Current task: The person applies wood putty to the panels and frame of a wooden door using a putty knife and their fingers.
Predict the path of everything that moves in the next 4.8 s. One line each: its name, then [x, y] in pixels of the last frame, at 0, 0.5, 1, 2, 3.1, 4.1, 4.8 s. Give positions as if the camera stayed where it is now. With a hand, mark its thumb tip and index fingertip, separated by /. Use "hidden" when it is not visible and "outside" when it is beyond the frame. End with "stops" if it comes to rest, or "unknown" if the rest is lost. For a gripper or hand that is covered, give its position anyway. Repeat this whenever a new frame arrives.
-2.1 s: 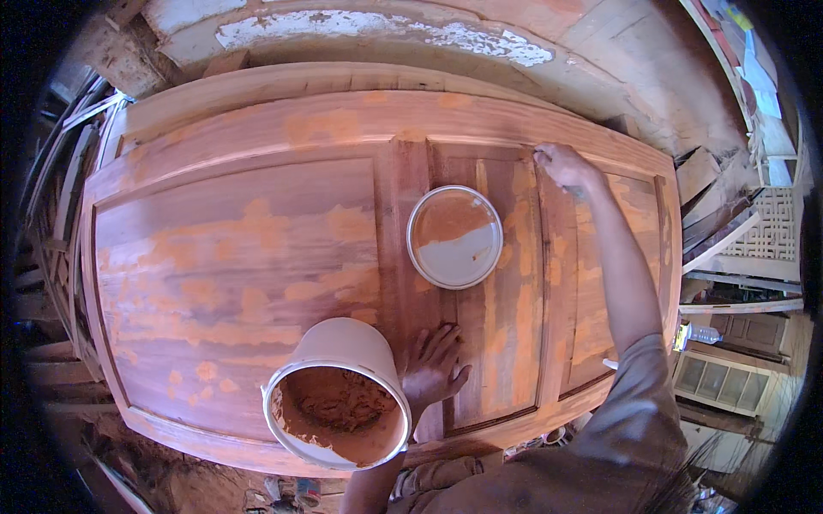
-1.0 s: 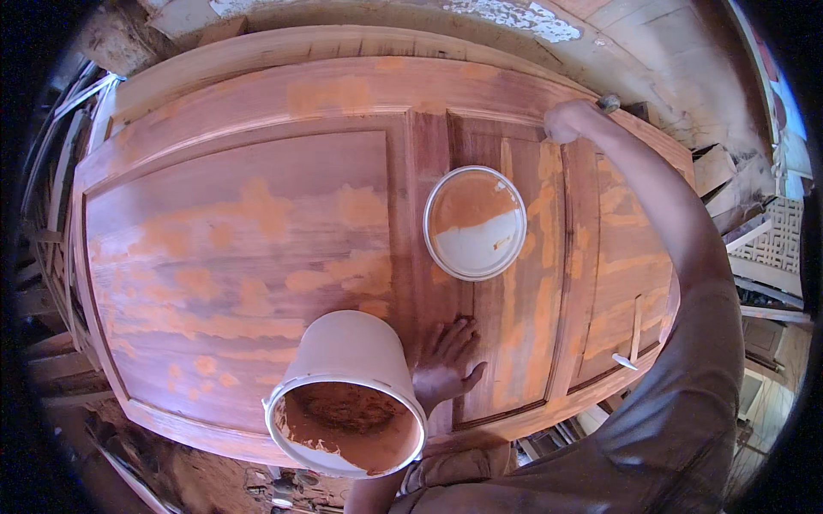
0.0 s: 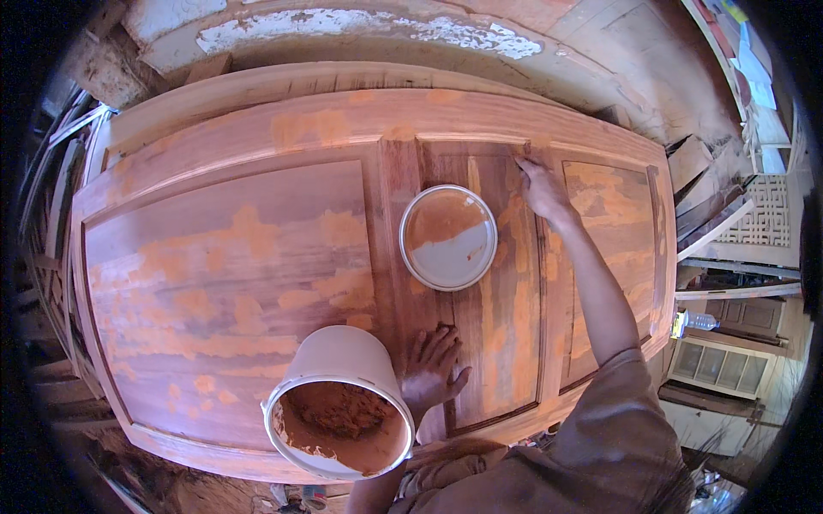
metal putty knife: [530, 184] [525, 182] [562, 153] [541, 153] [541, 134] [507, 431] [498, 433]
left hand: [468, 368]/[457, 346] [468, 367]/[459, 345] [468, 367]/[459, 348] [467, 367]/[458, 346] [469, 369]/[458, 347] [455, 360]/[448, 340] [495, 459]/[497, 445]
right hand: [530, 177]/[521, 160] [526, 172]/[516, 154] [543, 157]/[534, 159] [533, 151]/[523, 147] [535, 148]/[524, 157] [513, 431]/[510, 433] [499, 430]/[496, 426]

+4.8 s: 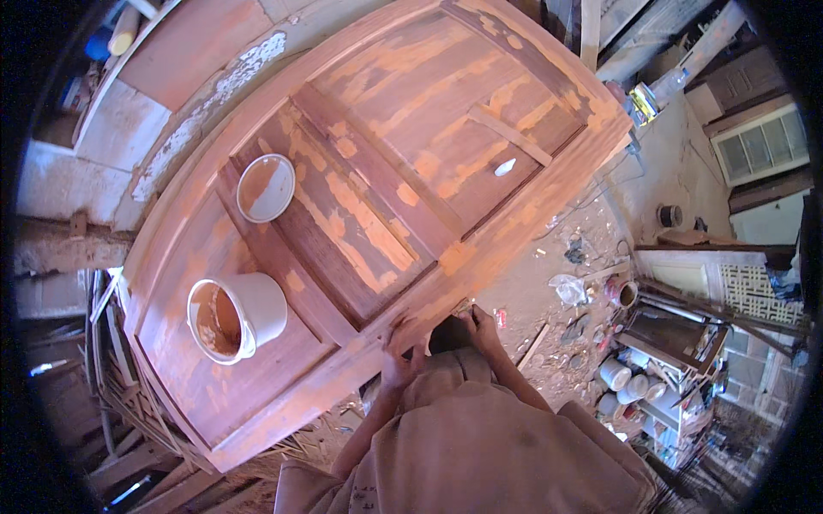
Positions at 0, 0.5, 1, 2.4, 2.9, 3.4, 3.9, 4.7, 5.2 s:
metal putty knife: [471, 321] [528, 299] [492, 289] [216, 296] [213, 297] [205, 293] [212, 293] [307, 163] [287, 132]
left hand: [423, 341]/[416, 324] [458, 358]/[448, 340] [483, 346]/[470, 335] [296, 391]/[291, 389] [312, 376]/[307, 373] [308, 376]/[304, 373] [312, 370]/[307, 367] [308, 364]/[294, 366] [355, 372]/[329, 382]
right hand: [464, 317]/[469, 316] [523, 299]/[524, 297] [482, 292]/[490, 284] [220, 291]/[222, 290] [218, 293]/[223, 291] [203, 287]/[211, 287] [210, 285]/[217, 283] [281, 164]/[294, 147] [272, 137]/[277, 120]

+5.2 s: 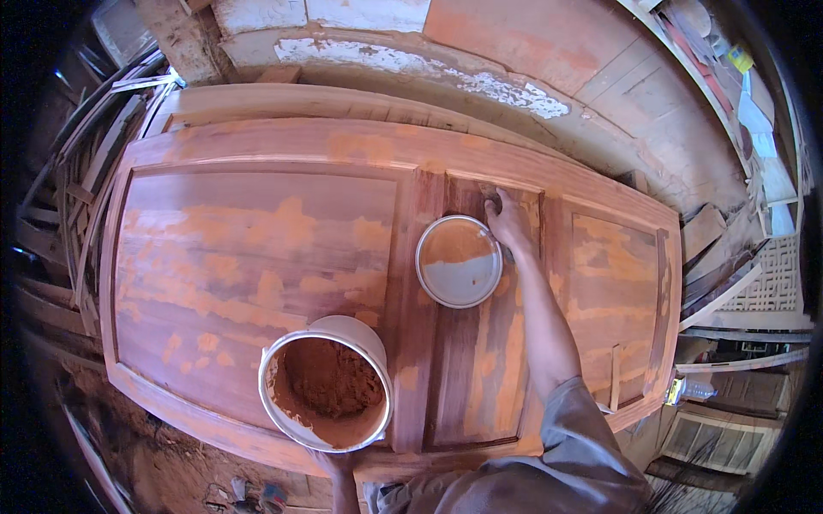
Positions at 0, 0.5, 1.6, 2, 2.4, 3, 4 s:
metal putty knife: [496, 211] [483, 209] [511, 228] [499, 214] [487, 214] [484, 209] [505, 217]
right hand: [484, 199]/[496, 185] [477, 197]/[491, 186] [503, 203]/[495, 210] [493, 196]/[486, 203] [492, 206]/[492, 188] [484, 211]/[485, 199] [502, 212]/[499, 193]

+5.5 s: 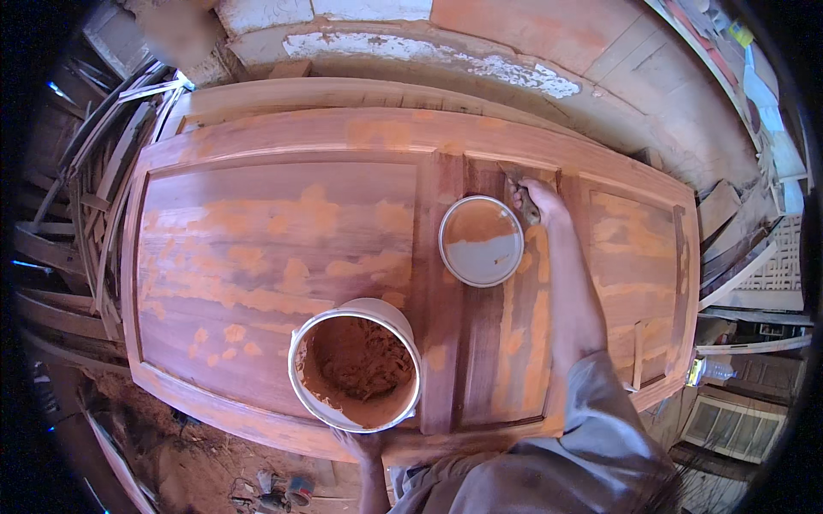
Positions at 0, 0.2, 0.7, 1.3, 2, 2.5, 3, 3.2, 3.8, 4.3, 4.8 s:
metal putty knife: [523, 197] [521, 200] [516, 187] [524, 210] [511, 200] [530, 195] [531, 189] [531, 197] [515, 193] [541, 196] [528, 189]
right hand: [518, 178]/[511, 180] [519, 190]/[517, 174] [508, 192]/[510, 172] [523, 188]/[518, 190] [506, 184]/[505, 184] [523, 179]/[521, 178] [520, 175]/[517, 184] [530, 179]/[523, 175] [509, 190]/[504, 185] [533, 179]/[529, 178] [519, 183]/[524, 184]

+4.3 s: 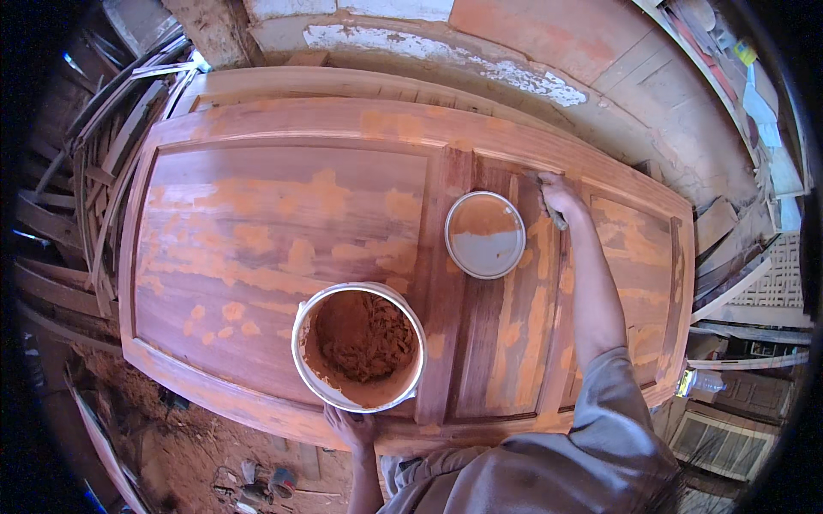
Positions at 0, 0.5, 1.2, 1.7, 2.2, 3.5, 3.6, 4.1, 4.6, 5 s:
metal putty knife: [548, 198] [535, 191] [554, 181] [532, 177] [532, 200] [451, 341] [451, 349] [388, 334] [353, 295] [356, 284]
left hand: [367, 405]/[335, 396] [367, 407]/[335, 398] [367, 414]/[334, 406] [360, 412]/[337, 404] [357, 396]/[336, 388] [346, 408]/[310, 404] [347, 405]/[314, 400] stops
right hand: [541, 182]/[537, 181] [527, 185]/[532, 187] [557, 183]/[554, 179] [533, 178]/[535, 185] [532, 206]/[534, 203] [478, 343]/[436, 352] [476, 352]/[436, 364] [414, 339]/[383, 324] [368, 302]/[372, 298] [374, 292]/[381, 286]

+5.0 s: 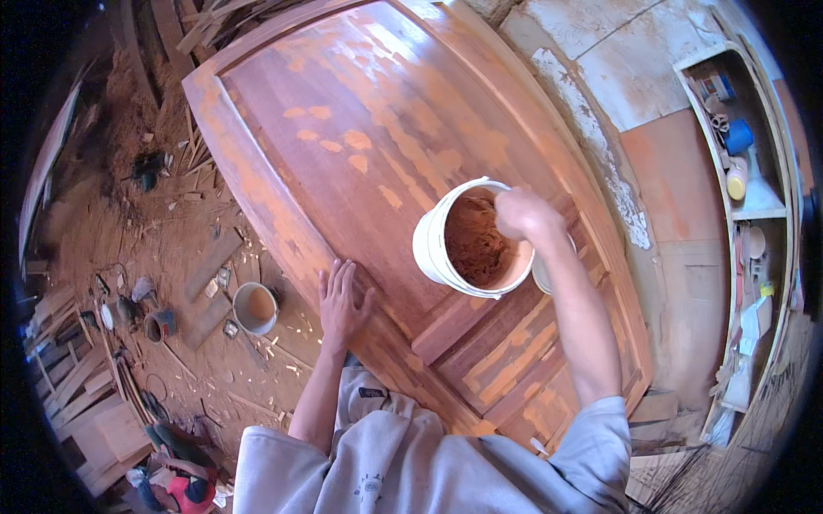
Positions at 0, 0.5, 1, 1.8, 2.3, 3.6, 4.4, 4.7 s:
metal putty knife: [499, 206] [515, 215] [486, 210] [531, 233] [524, 257] [575, 308] [593, 270] [585, 272]
left hand: [370, 291]/[351, 264] [369, 290]/[350, 264] [372, 287]/[355, 262] [376, 287]/[360, 263] [372, 285]/[357, 262] [354, 291]/[343, 271] [356, 307]/[338, 273] [357, 309]/[340, 273]
right hand: [511, 219]/[509, 221] [526, 223]/[520, 226] [494, 214]/[499, 222] [532, 242]/[529, 237] [525, 253]/[526, 251] [590, 294]/[581, 292] [591, 255]/[588, 258] [587, 257]/[586, 260]

